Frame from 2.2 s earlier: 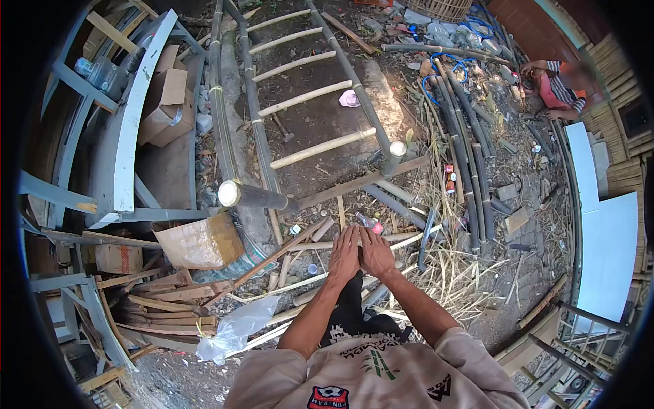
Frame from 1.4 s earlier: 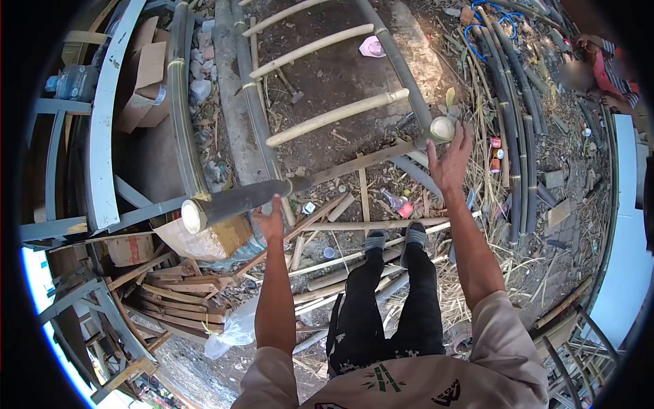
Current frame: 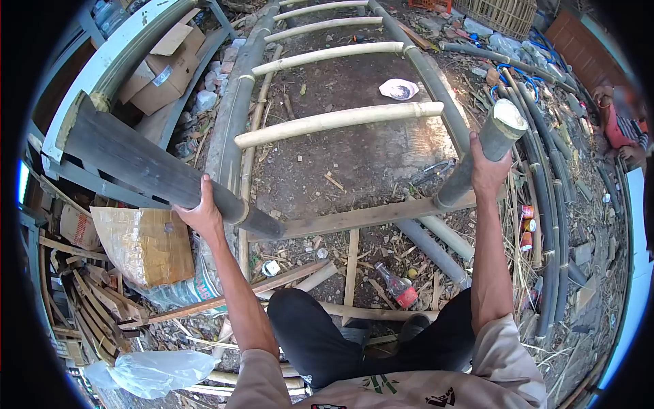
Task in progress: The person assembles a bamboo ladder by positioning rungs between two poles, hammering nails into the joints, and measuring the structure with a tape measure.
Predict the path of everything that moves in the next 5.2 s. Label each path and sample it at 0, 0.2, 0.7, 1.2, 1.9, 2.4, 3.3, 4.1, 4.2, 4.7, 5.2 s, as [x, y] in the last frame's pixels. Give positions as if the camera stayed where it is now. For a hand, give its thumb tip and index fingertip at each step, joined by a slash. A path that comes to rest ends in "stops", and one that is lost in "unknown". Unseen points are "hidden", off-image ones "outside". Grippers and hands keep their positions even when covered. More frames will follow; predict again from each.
left hand: [203, 175]/[184, 179] [210, 173]/[183, 178] [212, 174]/[184, 178] [206, 184]/[178, 183] [212, 179]/[181, 183] [210, 181]/[181, 183] [174, 203]/[180, 183] [172, 204]/[178, 183] [171, 204]/[178, 182] [171, 204]/[177, 184] [204, 186]/[178, 184]
right hand: [474, 132]/[490, 132] [477, 134]/[496, 131] [477, 135]/[496, 131] [472, 143]/[491, 134] [475, 135]/[497, 132] [475, 140]/[496, 134] [475, 147]/[492, 137] [470, 149]/[492, 138] [469, 148]/[491, 137] [468, 150]/[492, 138] [464, 151]/[491, 138]

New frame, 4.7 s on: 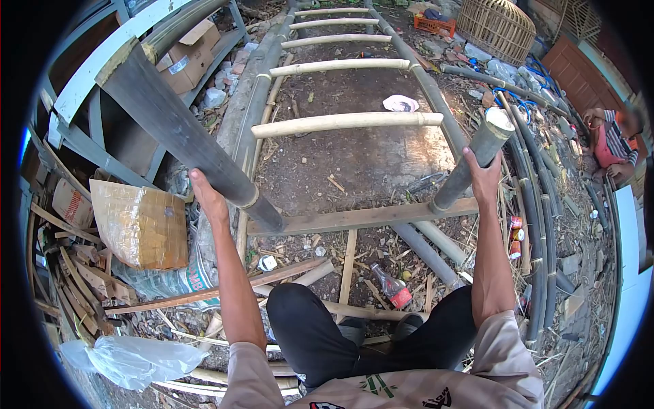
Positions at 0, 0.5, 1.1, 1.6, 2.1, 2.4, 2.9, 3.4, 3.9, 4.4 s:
left hand: [193, 170]/[198, 156] [229, 157]/[199, 156] [237, 154]/[205, 155] [238, 154]/[208, 154] stops

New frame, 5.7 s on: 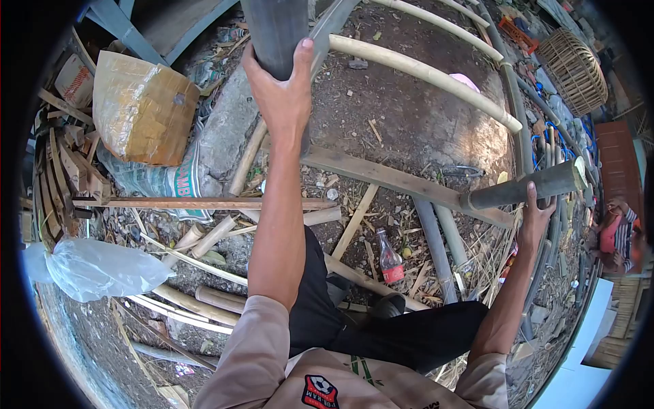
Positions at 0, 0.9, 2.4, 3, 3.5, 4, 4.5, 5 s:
left hand: [310, 40]/[257, 43] [489, 185]/[495, 154] [475, 329]/[478, 326] [469, 344]/[475, 343] [486, 333]/[491, 329] [478, 332]/[484, 327] [526, 282]/[532, 273] [463, 143]/[460, 144]
right hand: [532, 185]/[552, 189] [493, 204]/[524, 163] [458, 335]/[458, 331] [460, 356]/[467, 353] outside [450, 399]/[450, 397] [464, 241]/[471, 233] [442, 166]/[448, 158]

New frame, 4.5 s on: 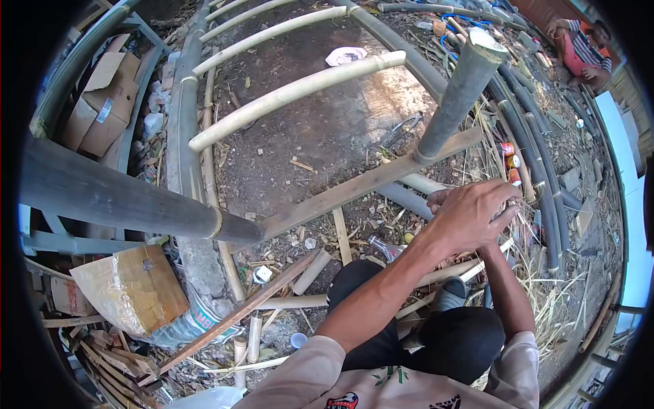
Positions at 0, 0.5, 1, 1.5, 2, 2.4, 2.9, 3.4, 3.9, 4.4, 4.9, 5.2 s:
hammer with wooden handle: [236, 102] [236, 102] [236, 102] [236, 102] [238, 112] [238, 111] [237, 118] [245, 138] [315, 156] [339, 227] [430, 215] [436, 205]
pink bowl of nails: [345, 56] [345, 56] [345, 56] [339, 58] [316, 103] [308, 128] [313, 136] stops
left hand: [513, 212]/[514, 195] [356, 127]/[357, 128] [320, 160]/[307, 153] [262, 116]/[251, 109] [259, 124]/[250, 114] [261, 125]/[252, 115] [259, 131]/[252, 122] [280, 139]/[272, 136] [309, 159]/[318, 161] [318, 198]/[348, 211] [417, 195]/[431, 193] [424, 207]/[434, 196]
right hand: [430, 209]/[433, 195] [367, 153]/[369, 139] [340, 82]/[343, 69] [339, 73]/[338, 68] [324, 124]/[321, 120] [321, 154]/[321, 146] [315, 144]/[314, 137] [317, 140]/[318, 130] [357, 152]/[363, 147] [370, 205]/[367, 194] [444, 207]/[443, 198] [439, 202]/[439, 187]

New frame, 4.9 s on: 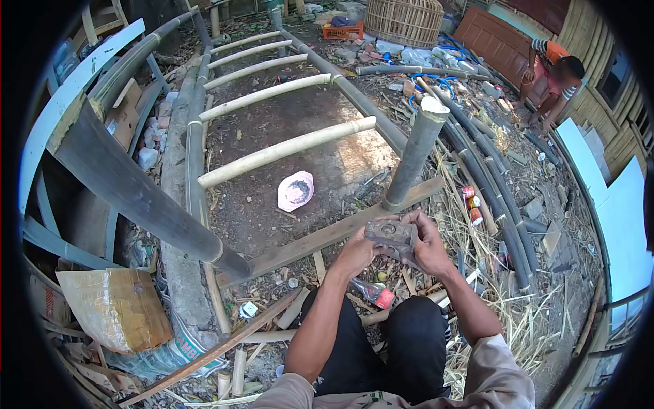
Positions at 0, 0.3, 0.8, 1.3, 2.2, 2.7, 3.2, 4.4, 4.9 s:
hammer with wooden handle: [394, 239] [399, 234] [450, 259] [466, 160] [393, 99] stops
left hand: [383, 223]/[394, 221] [390, 235]/[397, 226] [353, 135]/[354, 129] [378, 109]/[376, 109] [376, 113]/[373, 113] stops
right hand: [404, 231]/[403, 224] [401, 229]/[400, 218] [450, 250]/[443, 259] [459, 151]/[459, 155] [405, 110]/[395, 95] [402, 107]/[394, 92] [404, 112]/[396, 97] stops

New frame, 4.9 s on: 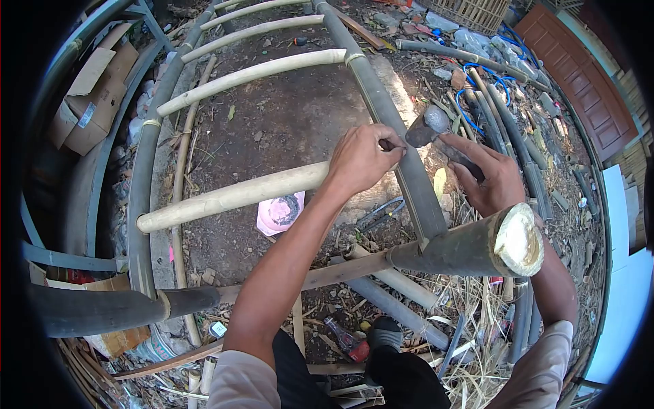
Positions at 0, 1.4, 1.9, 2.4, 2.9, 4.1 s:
hammer with wooden handle: [442, 143] [430, 145] [446, 137] [439, 141] [437, 139] [516, 263]
left hand: [399, 152]/[394, 148] [411, 188]/[396, 136] [410, 190]/[395, 138] [409, 188]/[395, 134] [409, 188]/[396, 132] [282, 226]/[282, 220]
right hand: [458, 172]/[449, 139] [449, 170]/[435, 139] [450, 166]/[442, 131] [450, 166]/[439, 132] [449, 167]/[438, 131] [493, 266]/[529, 224]

